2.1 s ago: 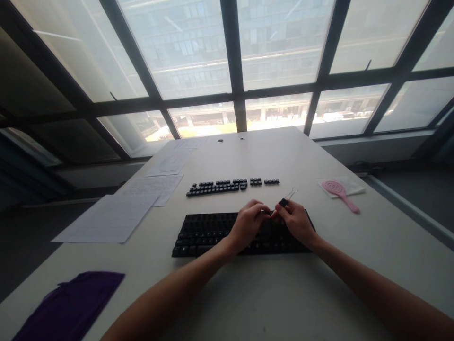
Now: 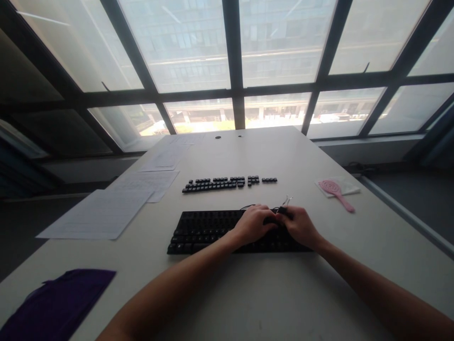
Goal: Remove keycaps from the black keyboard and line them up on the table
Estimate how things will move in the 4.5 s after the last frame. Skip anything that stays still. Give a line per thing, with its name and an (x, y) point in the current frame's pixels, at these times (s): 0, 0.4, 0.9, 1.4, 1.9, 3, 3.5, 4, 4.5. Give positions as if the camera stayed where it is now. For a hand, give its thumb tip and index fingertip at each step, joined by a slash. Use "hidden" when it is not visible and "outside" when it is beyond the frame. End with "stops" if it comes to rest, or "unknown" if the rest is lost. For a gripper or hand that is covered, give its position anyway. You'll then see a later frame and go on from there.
black keycap: hidden hidden (276, 211) (257, 196) (255, 185) stops
left hand: (277, 227)/(277, 221) (278, 224)/(279, 219) (274, 221)/(281, 219) (260, 198)/(259, 194) (257, 191)/(258, 190) (273, 217)/(278, 218) (280, 227)/(279, 223) (280, 222)/(281, 217) (279, 218)/(285, 216)
right hand: (276, 214)/(277, 221) (277, 211)/(279, 218) (277, 209)/(273, 211) (277, 208)/(274, 213) (277, 207)/(275, 216) (280, 211)/(282, 219) (280, 216)/(278, 222) (281, 209)/(281, 216) (281, 208)/(276, 207)

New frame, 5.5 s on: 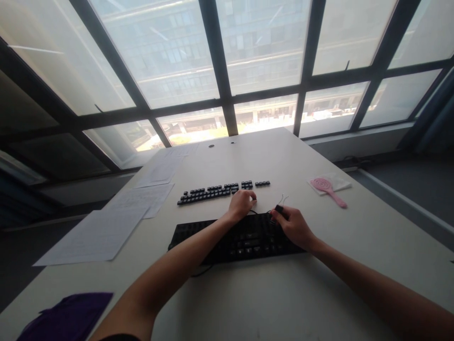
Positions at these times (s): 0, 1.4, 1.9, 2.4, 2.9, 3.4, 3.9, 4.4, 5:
black keycap puller with metal prongs: (279, 208) (289, 198) (282, 216) (285, 212) (287, 212) (284, 219) (287, 214) (292, 207) (286, 218)
left hand: (255, 200)/(256, 199) (271, 218)/(278, 219) (268, 224)/(275, 223) (283, 229)/(283, 226) (283, 231)/(283, 227) (281, 230)/(280, 229) (281, 231)/(282, 227) (282, 230)/(276, 227) (279, 228)/(283, 218)
right hand: (272, 211)/(271, 218) (281, 204)/(282, 207) (277, 220)/(280, 228) (280, 218)/(280, 224) (282, 218)/(281, 224) (280, 223)/(279, 229) (280, 219)/(280, 224) (284, 212)/(285, 219) (281, 221)/(279, 225)

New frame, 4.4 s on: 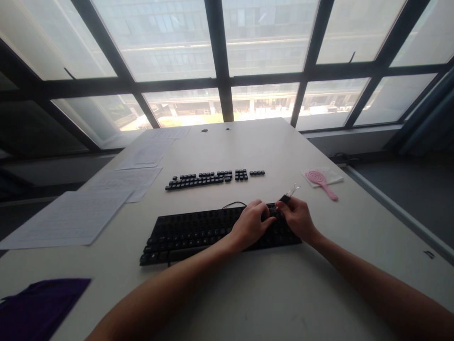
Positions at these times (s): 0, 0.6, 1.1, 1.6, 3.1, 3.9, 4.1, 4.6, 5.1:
black keycap puller with metal prongs: (287, 198) (280, 209) (277, 210) (286, 198) (284, 200) (283, 201) stops
black keycap: hidden hidden hidden hidden (271, 206) (270, 205) (270, 205) (269, 207) (255, 183)
left hand: (274, 220)/(269, 217) (271, 218)/(277, 208) (269, 217)/(278, 206) (271, 216)/(279, 212) (271, 211)/(269, 209) (270, 210)/(273, 201) (271, 210)/(267, 208) (268, 213)/(278, 205) (256, 185)/(257, 182)
right hand: (277, 202)/(278, 209) (274, 211)/(272, 215) (272, 211)/(269, 215) (276, 201)/(274, 204) (276, 202)/(274, 207) (273, 205)/(270, 205) (273, 205)/(270, 203) (271, 207)/(270, 212) (271, 205)/(269, 207)

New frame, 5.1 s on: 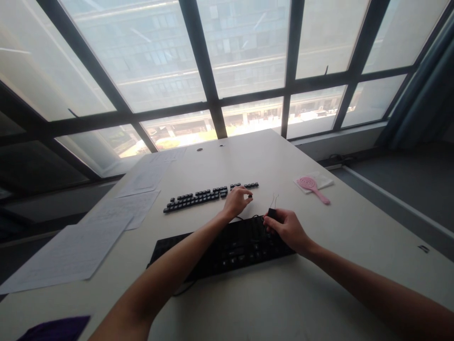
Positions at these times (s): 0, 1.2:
black keycap puller with metal prongs: (272, 211) (280, 204)
left hand: (251, 197)/(252, 195) (257, 206)/(262, 207)
right hand: (264, 217)/(263, 219) (273, 207)/(272, 213)

